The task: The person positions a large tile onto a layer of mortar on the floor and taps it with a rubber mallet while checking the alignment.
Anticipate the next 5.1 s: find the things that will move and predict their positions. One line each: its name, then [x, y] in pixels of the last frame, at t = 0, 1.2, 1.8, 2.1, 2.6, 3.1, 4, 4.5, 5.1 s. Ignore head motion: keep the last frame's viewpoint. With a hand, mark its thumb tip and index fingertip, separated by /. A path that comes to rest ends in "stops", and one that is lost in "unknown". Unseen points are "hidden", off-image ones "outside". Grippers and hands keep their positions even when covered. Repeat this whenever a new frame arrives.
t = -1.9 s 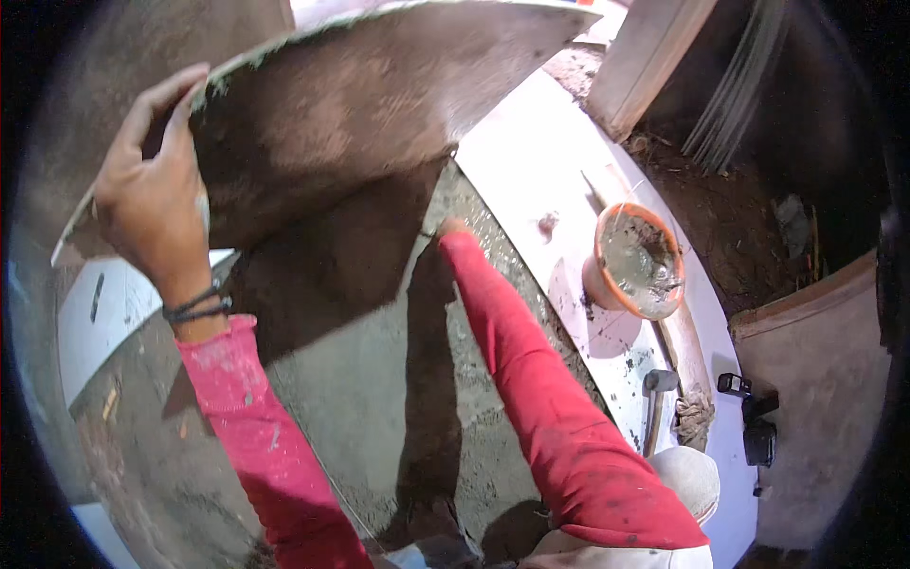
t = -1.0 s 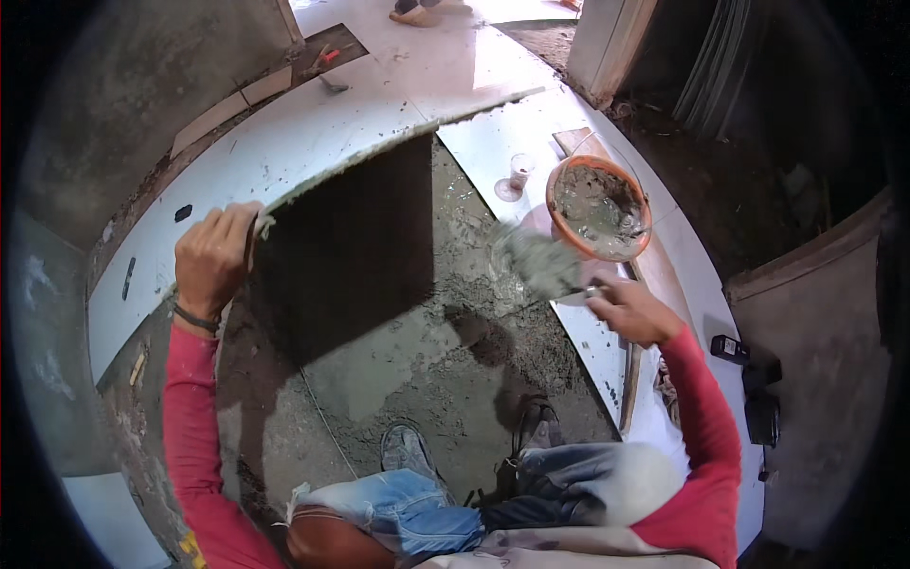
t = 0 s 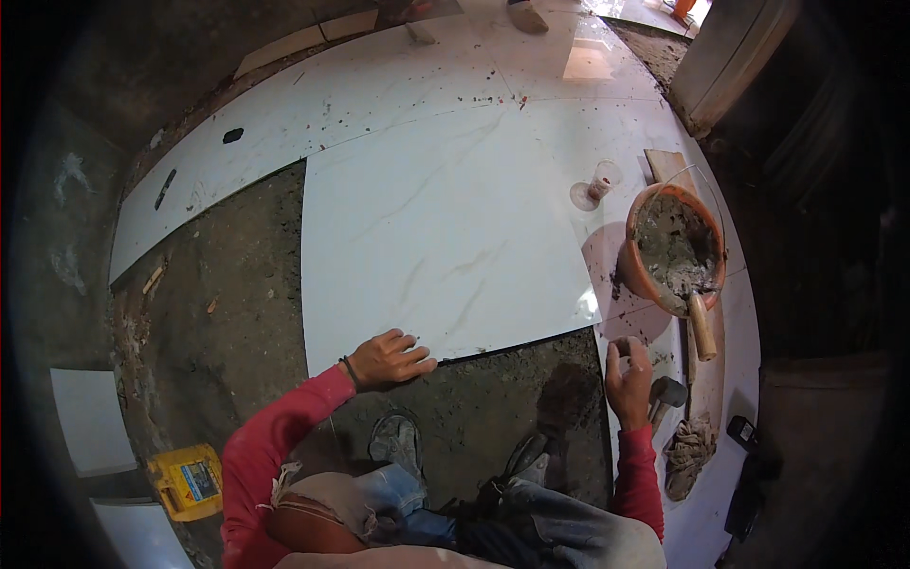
large white marble-look tile: [444, 235] [431, 225] [427, 228] [406, 224] [384, 194] stops
dirty crumpled rag: [688, 455] [688, 455] [688, 455] [688, 455] [708, 454] [539, 314] [603, 308] [512, 244] hidden
left hand: [418, 364]/[427, 360] [408, 345]/[419, 318] [334, 300]/[315, 290] [361, 297]/[347, 278] [500, 302]/[512, 280] [554, 339]/[553, 289] [603, 380]/[623, 335] [533, 264]/[536, 236] [96, 191]/[82, 188]
right hand: [615, 348]/[618, 346] [592, 348]/[600, 346] [529, 314]/[547, 282] [586, 358]/[594, 349] [712, 456]/[725, 448] [554, 333]/[561, 304] [562, 288]/[576, 257] [400, 234]/[417, 181] [222, 368]/[205, 323]

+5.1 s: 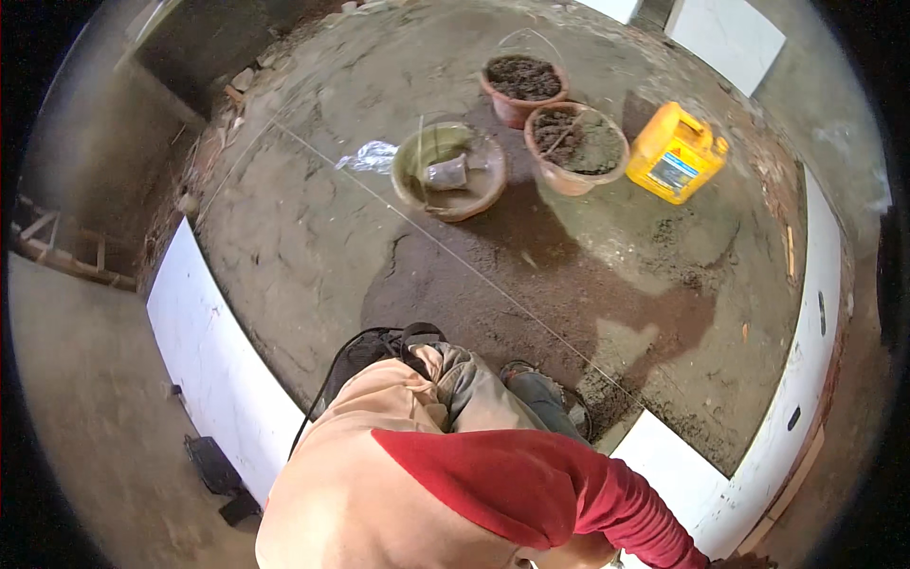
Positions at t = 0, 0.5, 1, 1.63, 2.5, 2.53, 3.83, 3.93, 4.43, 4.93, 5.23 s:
dirty crumpled rag: hidden hidden outside [304, 496] [314, 501] stops
rubber mallet with wooden handle: [394, 537] [394, 537] [394, 537] [394, 537] [394, 537] [394, 537] [394, 511] [384, 515] [477, 568] outside [532, 553]
right hand: [722, 478]/[741, 477] [723, 454]/[745, 450] outside [302, 513]/[286, 500] [462, 567]/[468, 557] [457, 564]/[464, 554] [389, 489]/[376, 491] [376, 497]/[366, 497] [463, 541]/[457, 536] [507, 563]/[501, 561] [511, 543]/[503, 537]

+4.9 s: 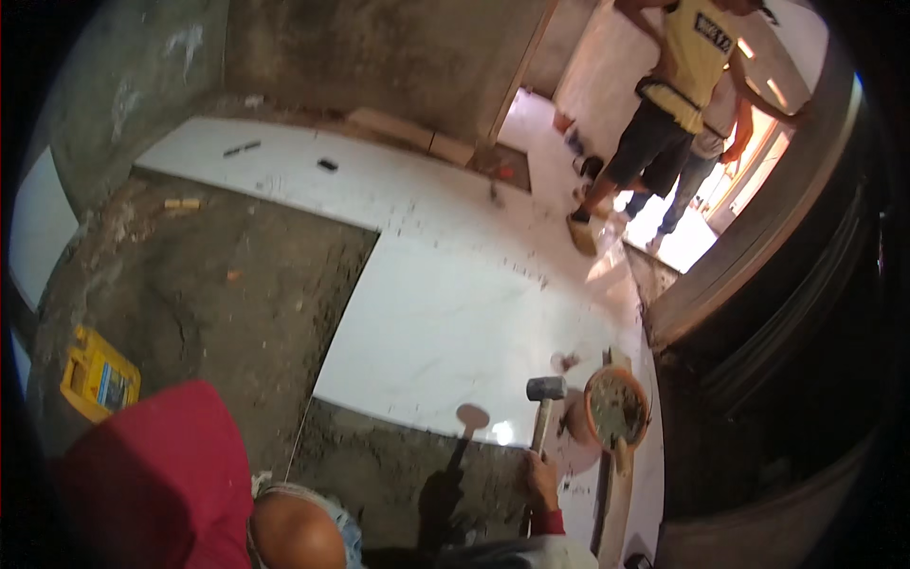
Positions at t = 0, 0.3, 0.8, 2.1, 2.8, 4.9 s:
rubber mallet with wooden handle: [542, 420] [503, 431] [473, 414] [492, 320] [530, 274] [488, 354]
left hand: [348, 466]/[343, 469] [182, 339]/[214, 349] [415, 241]/[412, 214] [384, 353]/[352, 330] [342, 347]/[301, 340] [367, 342]/[375, 343]
right hand: [529, 447]/[529, 453] [500, 467]/[500, 474] [472, 450]/[468, 459] [488, 356]/[492, 365] [514, 314]/[519, 321] [483, 374]/[492, 377]

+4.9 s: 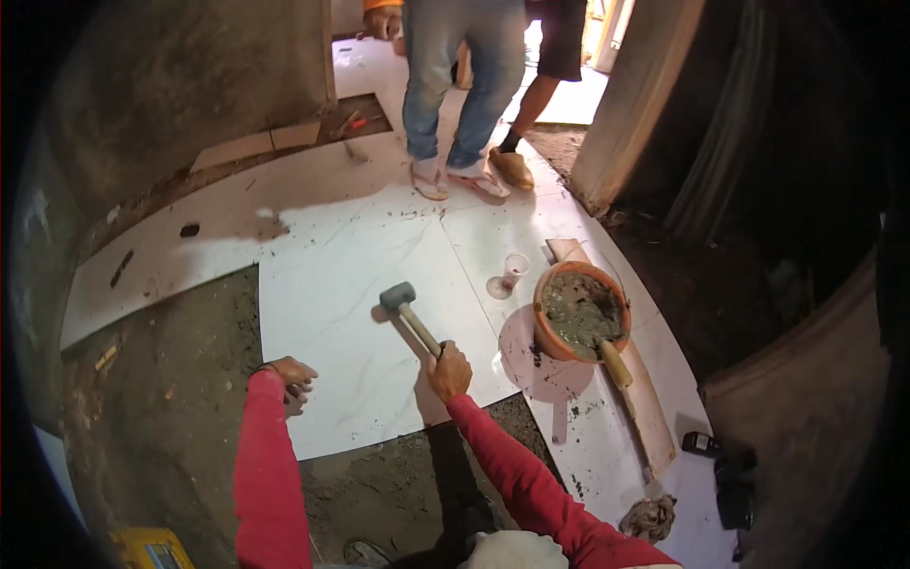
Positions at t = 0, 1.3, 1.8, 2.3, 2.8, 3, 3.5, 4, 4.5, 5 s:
rubber mallet with wooden handle: [414, 320] [363, 401] [363, 401] [363, 401] [363, 401] [363, 401] [363, 401] [363, 401] [363, 401] [361, 408]
left hand: [292, 382]/[302, 376] [268, 358]/[279, 357] [477, 439]/[489, 423] [496, 542]/[532, 534] [460, 487]/[484, 487] [446, 480]/[472, 487] [496, 497]/[527, 468] [501, 497]/[533, 468] [461, 531]/[514, 491] outside/[553, 530]
right hand: [417, 347]/[429, 343] outside/[334, 558] outside/[383, 556] outside/[435, 558] [450, 555]/[456, 528] [454, 535]/[455, 505] [480, 543]/[477, 520] [486, 506]/[491, 496] [492, 525]/[490, 517] [408, 413]/[417, 393]

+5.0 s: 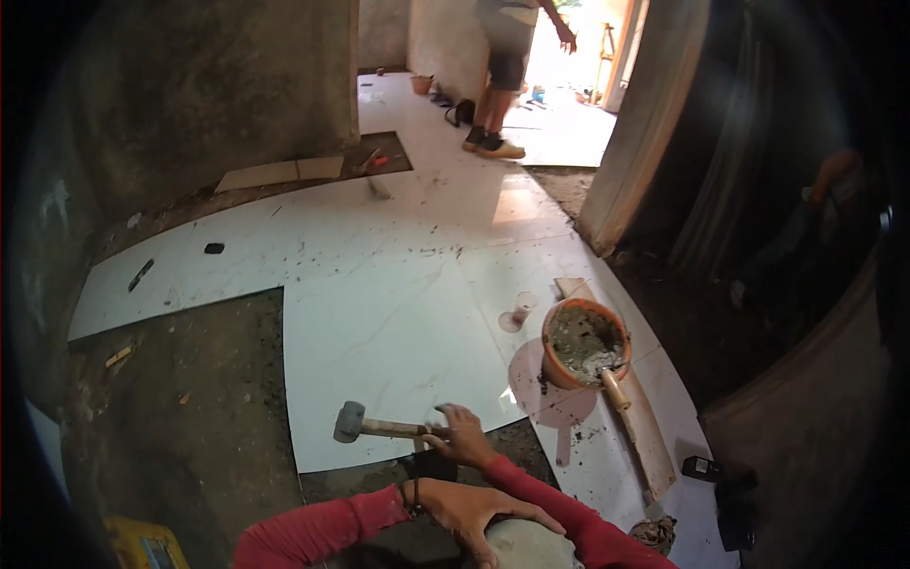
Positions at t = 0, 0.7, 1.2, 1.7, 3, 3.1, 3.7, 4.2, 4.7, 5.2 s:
rubber mallet with wooden handle: [384, 427] [442, 288] [412, 258] [441, 250] [391, 308] [407, 273] [357, 299] [363, 271] [355, 306] [422, 270]
left hand: outside/[561, 522] [356, 338]/[334, 324] [340, 316]/[318, 302] stops
right hand: [431, 429]/[440, 412] [430, 302]/[432, 314] [403, 271]/[408, 277] [415, 270]/[411, 279] [381, 311]/[387, 315] [384, 294]/[388, 303] [352, 299]/[361, 305] [345, 280]/[351, 286] [361, 301]/[365, 307] [397, 287]/[399, 297]

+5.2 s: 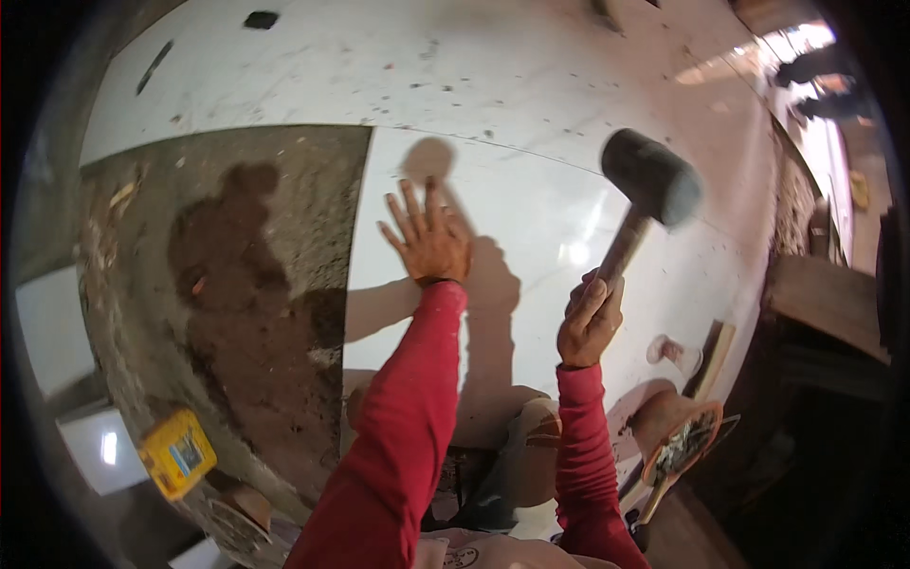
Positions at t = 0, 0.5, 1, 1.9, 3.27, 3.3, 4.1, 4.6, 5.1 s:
rubber mallet with wooden handle: [630, 230] [590, 229] [713, 276] [648, 263] [703, 288] [720, 304] [665, 304] [718, 300] [652, 269]
left hand: [444, 213]/[428, 180] [452, 214]/[438, 181] [507, 222]/[501, 181] [553, 217]/[558, 179] [551, 217]/[555, 178] [549, 216]/[554, 178] [556, 220]/[559, 180] [545, 213]/[550, 175] [559, 219]/[561, 179]
right hand: [592, 281]/[582, 282] [586, 279]/[593, 283] [666, 316]/[656, 309] [628, 306]/[628, 306] [648, 327]/[640, 328] [660, 330]/[649, 329] [644, 342]/[644, 336] [670, 340]/[652, 334] [643, 320]/[635, 318]

